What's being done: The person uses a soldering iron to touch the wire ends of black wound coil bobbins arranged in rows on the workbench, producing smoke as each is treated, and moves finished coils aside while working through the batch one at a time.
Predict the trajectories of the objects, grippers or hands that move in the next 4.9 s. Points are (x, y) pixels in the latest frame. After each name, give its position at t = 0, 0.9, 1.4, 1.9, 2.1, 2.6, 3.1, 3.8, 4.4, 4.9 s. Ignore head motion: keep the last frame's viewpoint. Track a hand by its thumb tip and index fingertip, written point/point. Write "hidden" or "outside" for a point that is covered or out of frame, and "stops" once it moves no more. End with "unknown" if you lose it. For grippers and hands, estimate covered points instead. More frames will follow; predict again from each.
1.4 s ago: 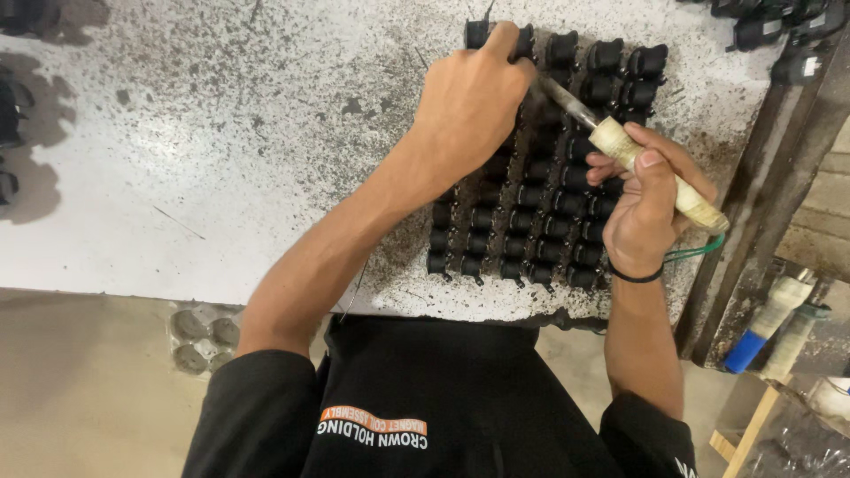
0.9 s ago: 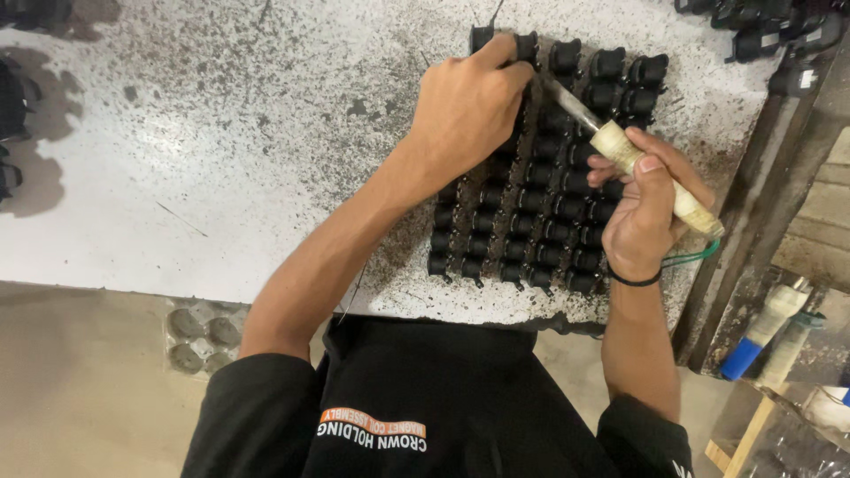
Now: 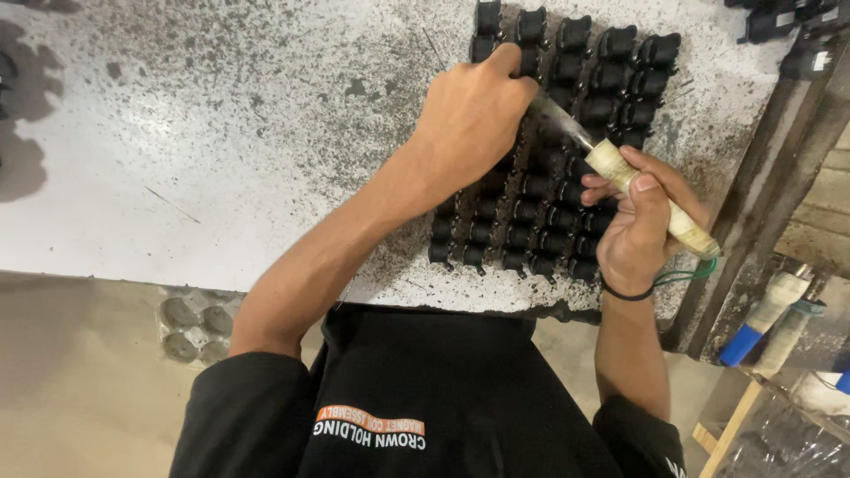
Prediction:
soldering iron with cream handle: (620, 171) (620, 175) (613, 211) (610, 209) (612, 206) (608, 207) (601, 238) (597, 237) (594, 237) (588, 267)
left hand: (509, 104)/(514, 99) (507, 104)/(521, 82) (495, 133)/(509, 122) (508, 144)/(511, 135) (509, 140)/(513, 137) (507, 131)/(516, 117) (490, 163)/(502, 152) (496, 168)/(504, 161) (496, 161)/(506, 150) (479, 192)/(499, 177)
right hand: (647, 180)/(630, 154) (644, 181)/(629, 155) (632, 221)/(620, 193) (634, 215)/(617, 190) (636, 218)/(621, 192) (631, 217)/(618, 191) (623, 251)/(612, 223) (622, 246)/(609, 221) (614, 247)/(604, 220) (611, 282)/(600, 250)

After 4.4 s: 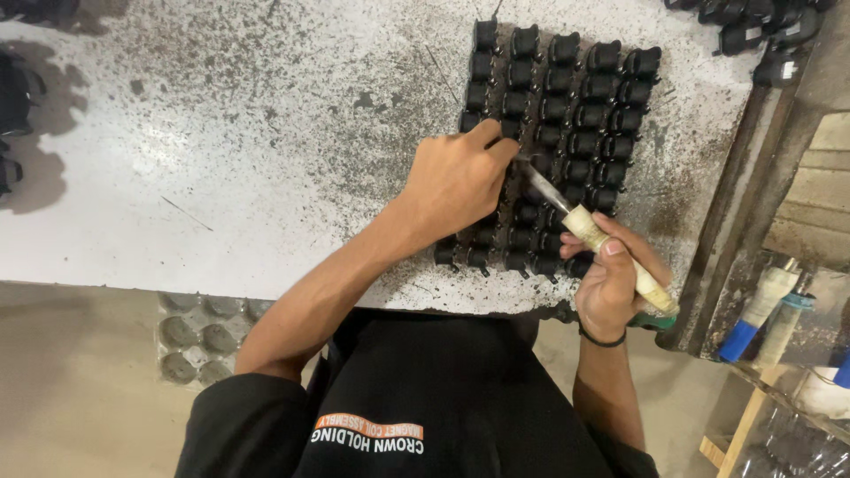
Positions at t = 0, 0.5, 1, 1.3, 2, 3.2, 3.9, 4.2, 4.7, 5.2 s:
soldering iron with cream handle: (594, 235) (589, 265) (589, 263) (586, 262) (587, 266) (579, 286) (570, 294) (576, 291) (575, 309) (561, 308)
left hand: (497, 165)/(507, 154) (483, 194)/(502, 179) (488, 199)/(497, 188) (488, 199)/(495, 192) (484, 196)/(495, 188) (481, 230)/(493, 209) (479, 225)/(490, 215) (482, 222)/(490, 209) (475, 240)/(484, 225) (475, 258)/(487, 233)
right hand: (614, 244)/(602, 219) (612, 278)/(600, 248) (607, 276)/(596, 248) (608, 274)/(595, 247) (601, 284)/(594, 254) (602, 301)/(587, 274) (590, 311)/(590, 284) (588, 307)/(580, 277) (603, 326)/(592, 294) (582, 326)/(570, 296)

